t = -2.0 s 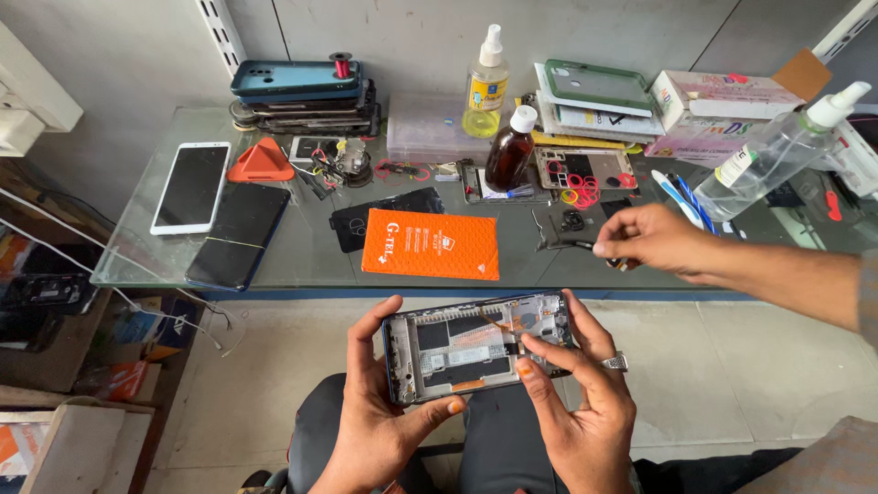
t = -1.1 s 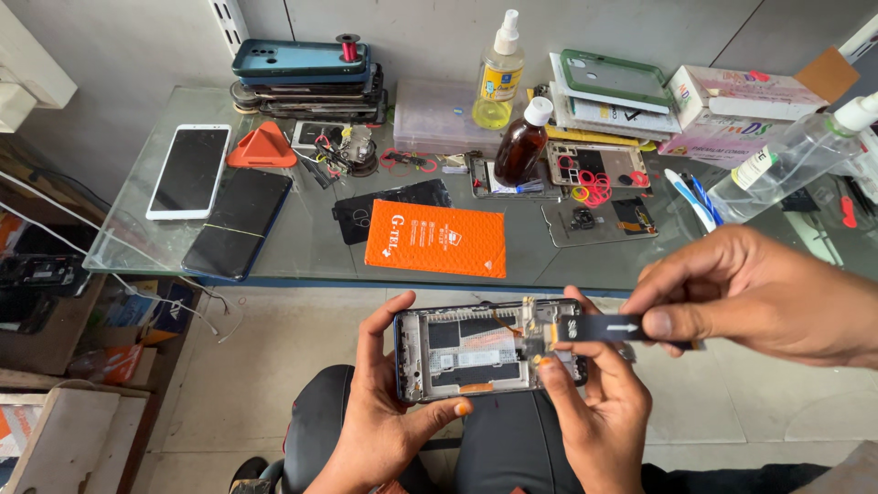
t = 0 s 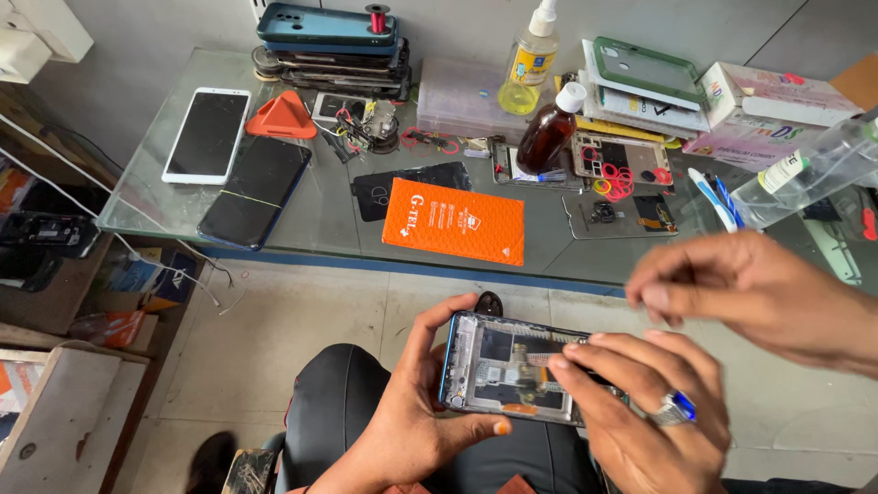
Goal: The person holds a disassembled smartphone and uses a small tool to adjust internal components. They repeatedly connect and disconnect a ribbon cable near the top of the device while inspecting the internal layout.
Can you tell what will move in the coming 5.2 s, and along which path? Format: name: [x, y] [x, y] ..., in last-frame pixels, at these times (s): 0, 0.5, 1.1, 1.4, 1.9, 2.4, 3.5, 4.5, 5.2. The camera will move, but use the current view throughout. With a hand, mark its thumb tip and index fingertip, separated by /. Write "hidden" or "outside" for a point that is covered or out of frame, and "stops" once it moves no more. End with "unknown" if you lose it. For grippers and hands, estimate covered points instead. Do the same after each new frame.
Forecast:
disassembled blue smartphone frame: [528, 370] [523, 375] [522, 371] [524, 373] [528, 372] [537, 377] [534, 383] [548, 396] [547, 394]
black ribbon cable with small circuit board: [587, 377] [543, 371] [538, 368] [537, 371] [535, 370] [531, 376] [534, 376] [561, 409] [552, 409]
left hand: [509, 429]/[473, 299] [509, 432]/[472, 300] [509, 432]/[473, 299] [513, 437]/[477, 302] [515, 440]/[479, 304] [512, 448]/[480, 306] [511, 453]/[483, 305] [519, 476]/[499, 320] [521, 469]/[498, 315]
right hand: [567, 371]/[559, 361] [514, 368]/[507, 353] [513, 393]/[494, 356] [506, 390]/[499, 355] [507, 385]/[491, 353] [514, 411]/[486, 370] [507, 401]/[483, 360] [520, 424]/[509, 392] [502, 428]/[497, 396]

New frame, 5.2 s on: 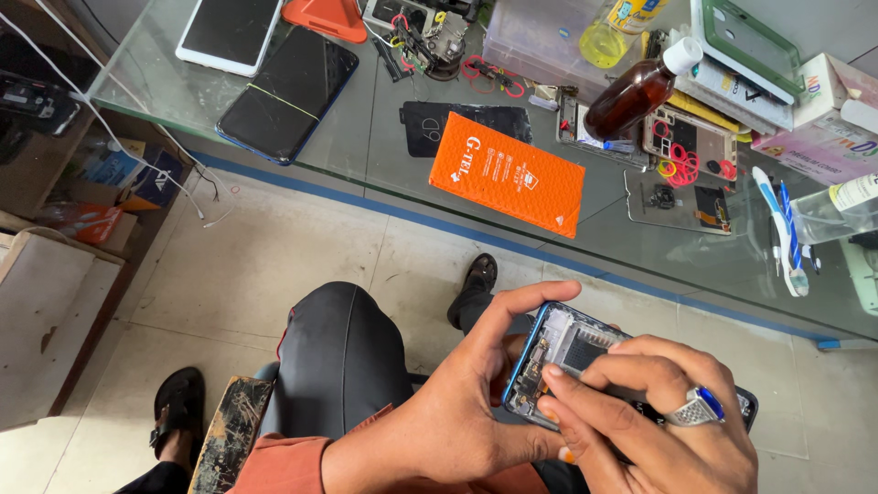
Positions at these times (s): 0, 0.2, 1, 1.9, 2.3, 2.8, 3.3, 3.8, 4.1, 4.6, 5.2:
disassembled blue smartphone frame: [620, 384] [621, 387] [627, 392] [644, 395] [643, 394] [642, 396] [648, 398] [653, 403] [661, 408] [678, 430] [620, 376]
black ribbon cable with small circuit board: [615, 398] [615, 401] [612, 400] [614, 399] [620, 401] [629, 406] [620, 406] [622, 411] [627, 417] [633, 437] [585, 386]
left hand: [576, 456]/[572, 286] [572, 458]/[574, 291] [576, 459]/[580, 289] [548, 393]/[572, 299] [530, 370]/[559, 297] [529, 368]/[569, 305] [524, 375]/[563, 303] [532, 389]/[558, 309] [537, 400]/[567, 315] [548, 413]/[575, 327] [510, 365]/[511, 291]
right hand: [547, 405]/[558, 374] [555, 419]/[540, 374] [540, 400]/[555, 370] [561, 404]/[556, 370] [551, 407]/[568, 369] [555, 410]/[576, 379] [545, 418]/[558, 383] [554, 431]/[577, 381] [568, 425]/[574, 390] [567, 435]/[574, 411] [674, 471]/[724, 413]

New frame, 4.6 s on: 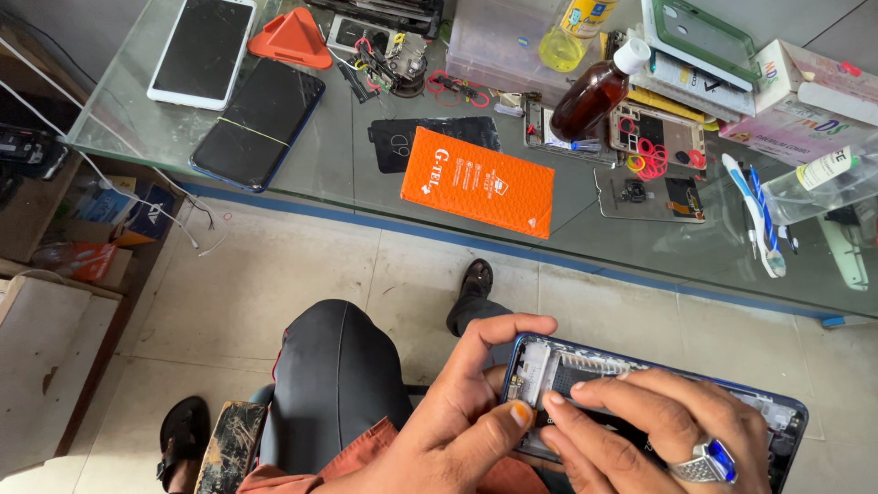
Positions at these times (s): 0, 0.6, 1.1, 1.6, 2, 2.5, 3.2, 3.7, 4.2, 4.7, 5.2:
disassembled blue smartphone frame: [650, 419] [597, 371] [551, 361] [561, 369] [543, 321] [544, 289] [560, 265] [576, 315] [584, 328] [590, 339] [587, 346]
black ribbon cable with small circuit board: [609, 429] [564, 383] [532, 379] [540, 385] [522, 329] [523, 301] [537, 274] [546, 327] [557, 343] [559, 354] [552, 355]
left hand: [528, 412]/[548, 327] [490, 368]/[488, 297] [466, 375]/[453, 294] [471, 379]/[473, 295] [475, 326]/[471, 255] [473, 291]/[473, 228] [481, 268]/[485, 211] [487, 317]/[492, 239] [488, 342]/[488, 256] [486, 348]/[488, 262] [496, 337]/[491, 268]
right hand: [550, 433]/[552, 409] [651, 460]/[693, 398] [636, 396]/[618, 337] [605, 388]/[605, 346] [588, 348]/[590, 307] [577, 316]/[581, 281] [588, 290]/[602, 255] [610, 337]/[613, 308] [623, 351]/[624, 322] [635, 366]/[628, 332] [647, 385]/[626, 333]

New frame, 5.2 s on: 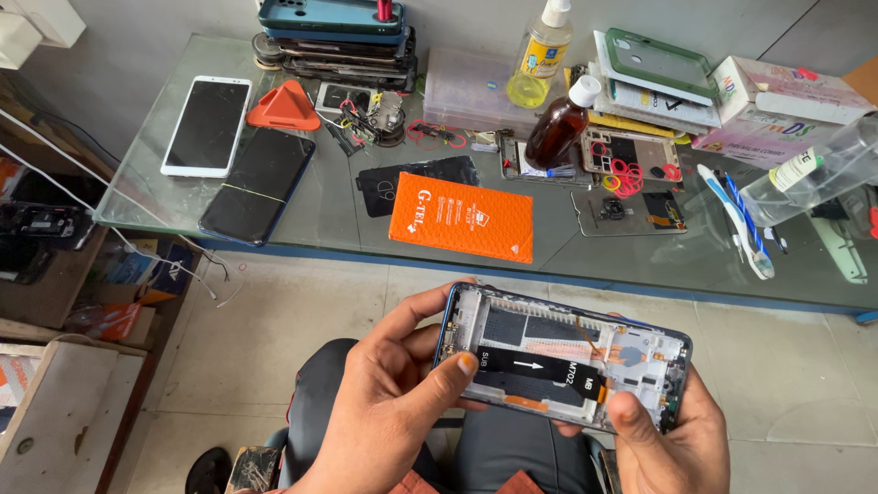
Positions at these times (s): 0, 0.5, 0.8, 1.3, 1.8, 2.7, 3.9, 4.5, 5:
disassembled blue smartphone frame: [562, 358] [567, 368] [567, 369] [566, 370] [552, 368] [534, 411] [563, 454] stops
black ribbon cable with small circuit board: [531, 370] [533, 376] [532, 376] [533, 377] [523, 377] [521, 426] [566, 478] hidden hidden
left hand: [470, 357]/[466, 294] [470, 357]/[466, 295] [470, 358]/[466, 292] [467, 358]/[464, 299] [458, 358]/[460, 296] outside/[477, 321] outside/[544, 375] outside/[552, 373] outside/[557, 370]
right hand: [623, 390]/[607, 342] [687, 410]/[623, 336] [673, 410]/[619, 339] [631, 397]/[612, 348] [623, 394]/[598, 361] [617, 431]/[607, 405] outside/[535, 467] outside/[536, 475] [564, 490]/[547, 464]

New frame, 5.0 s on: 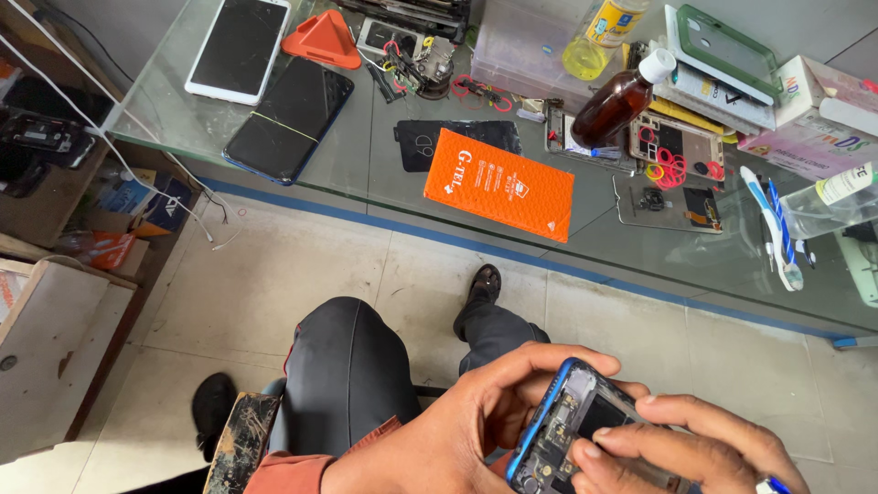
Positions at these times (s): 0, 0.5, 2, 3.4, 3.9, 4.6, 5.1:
left hand: outside/[602, 364] outside/[611, 364] outside/[616, 367] outside/[619, 369] outside/[618, 365] outside/[615, 379] outside/[623, 382]
right hand: [580, 481]/[573, 456] [583, 477]/[592, 479] [578, 473]/[576, 470] [561, 475]/[551, 464] [568, 481]/[555, 462] [578, 473]/[576, 468] [590, 468]/[600, 468]

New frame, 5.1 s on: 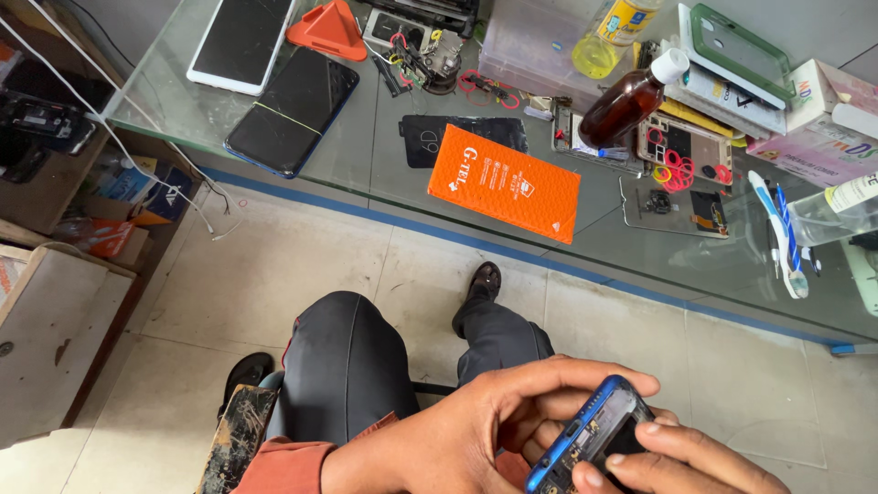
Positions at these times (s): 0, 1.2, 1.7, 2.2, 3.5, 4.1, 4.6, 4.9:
disassembled blue smartphone frame: [609, 447] [612, 450] [612, 447] [605, 446] [603, 446] [595, 434] [573, 351] [574, 337]
black ribbon cable with small circuit board: hidden hidden hidden hidden hidden [620, 459] [582, 355] [580, 333]
left hand: outside/[630, 385] outside/[626, 399] outside/[624, 395] outside/[620, 398] outside/[632, 393] outside/[604, 368] [530, 374]/[556, 258] [512, 340]/[554, 239]
right hand: [590, 469]/[601, 469] [609, 479]/[626, 470] [610, 475]/[633, 469] [607, 485]/[615, 476] [593, 475]/[602, 463] [566, 456]/[562, 439] [536, 337]/[534, 305] [532, 308]/[531, 275]

